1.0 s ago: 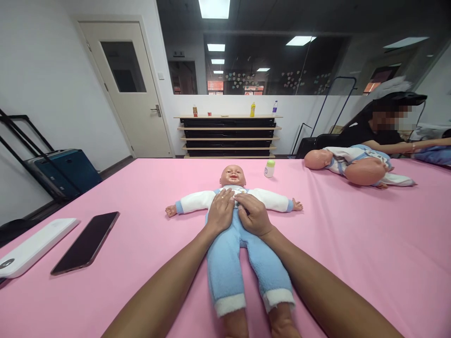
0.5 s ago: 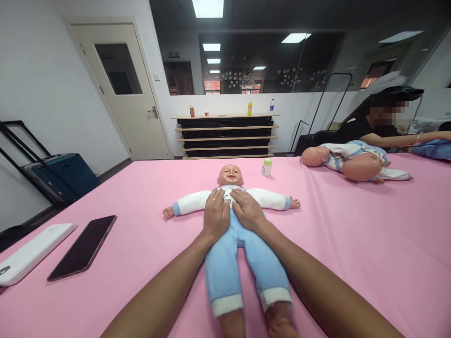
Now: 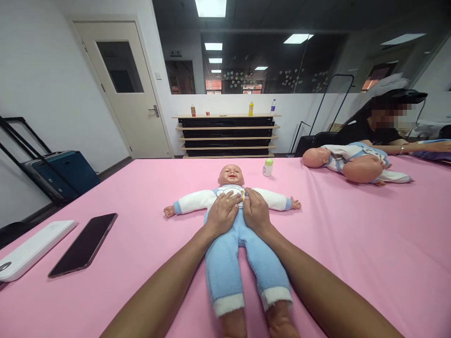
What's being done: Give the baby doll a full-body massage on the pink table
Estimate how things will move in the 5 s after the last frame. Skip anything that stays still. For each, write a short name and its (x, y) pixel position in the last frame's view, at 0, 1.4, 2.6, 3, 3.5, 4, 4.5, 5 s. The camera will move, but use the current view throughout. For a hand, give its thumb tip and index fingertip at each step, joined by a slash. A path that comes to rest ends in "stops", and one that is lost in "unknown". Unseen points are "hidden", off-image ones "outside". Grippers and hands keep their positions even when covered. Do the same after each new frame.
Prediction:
left hand: (237, 206)/(246, 199) (230, 201)/(237, 194) (232, 202)/(238, 197) (236, 210)/(238, 192) (235, 206)/(234, 189) (235, 203)/(241, 195) (224, 203)/(228, 190) (235, 208)/(241, 196)
right hand: (247, 197)/(243, 189) (244, 201)/(238, 192) (255, 197)/(249, 190) (242, 204)/(233, 192) (240, 200)/(237, 189) (246, 199)/(241, 192) (237, 207)/(226, 202) (246, 198)/(240, 190)

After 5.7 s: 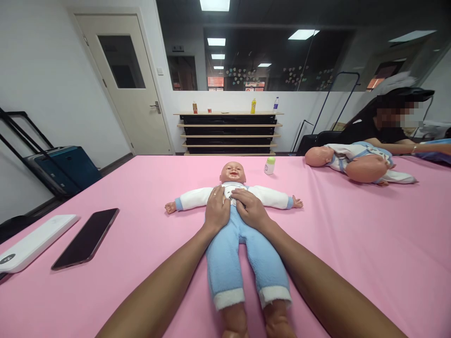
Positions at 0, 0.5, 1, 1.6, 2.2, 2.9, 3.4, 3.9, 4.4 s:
left hand: (226, 198)/(228, 187) (235, 205)/(242, 194) (230, 198)/(236, 190) (231, 201)/(235, 190) (233, 199)/(240, 191) (235, 205)/(243, 193) (233, 199)/(239, 190) stops
right hand: (239, 202)/(230, 196) (245, 196)/(242, 188) (240, 205)/(231, 197) (244, 197)/(238, 189) (242, 203)/(235, 192) (246, 196)/(241, 189) (241, 202)/(234, 193) (244, 196)/(240, 188) (243, 200)/(237, 190)

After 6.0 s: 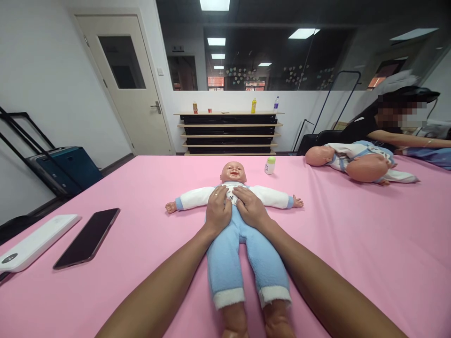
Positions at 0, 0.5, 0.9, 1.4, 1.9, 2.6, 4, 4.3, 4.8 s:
left hand: (228, 198)/(231, 188) (238, 203)/(246, 196) (229, 197)/(233, 189) (231, 200)/(235, 189) (240, 203)/(247, 195) (229, 199)/(232, 189) (230, 199)/(233, 188) (237, 204)/(244, 199) (232, 198)/(237, 190)
right hand: (239, 201)/(231, 191) (248, 195)/(244, 190) (240, 203)/(230, 196) (242, 196)/(240, 187) (250, 196)/(245, 187) (239, 200)/(232, 191) (239, 200)/(232, 192) (246, 195)/(241, 188) (245, 198)/(239, 189)

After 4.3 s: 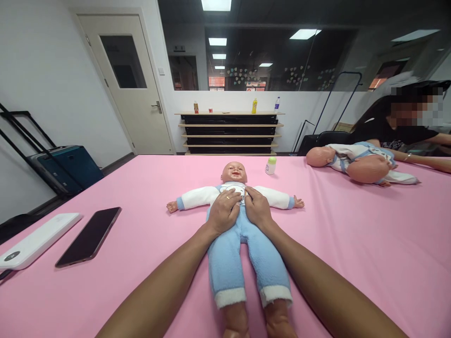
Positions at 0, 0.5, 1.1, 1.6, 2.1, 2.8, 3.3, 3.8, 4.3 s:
left hand: (238, 204)/(246, 199) (233, 198)/(238, 190) (235, 201)/(240, 190) (240, 201)/(246, 192) (226, 198)/(231, 190) (240, 204)/(247, 195) (232, 198)/(233, 189) (219, 202)/(220, 192) (183, 210)/(186, 203)
right hand: (248, 195)/(242, 188) (246, 198)/(240, 189) (242, 198)/(237, 188) (248, 196)/(244, 188) (238, 202)/(230, 195) (247, 195)/(243, 188) (248, 195)/(244, 189) (264, 207)/(258, 198) (293, 212)/(286, 203)

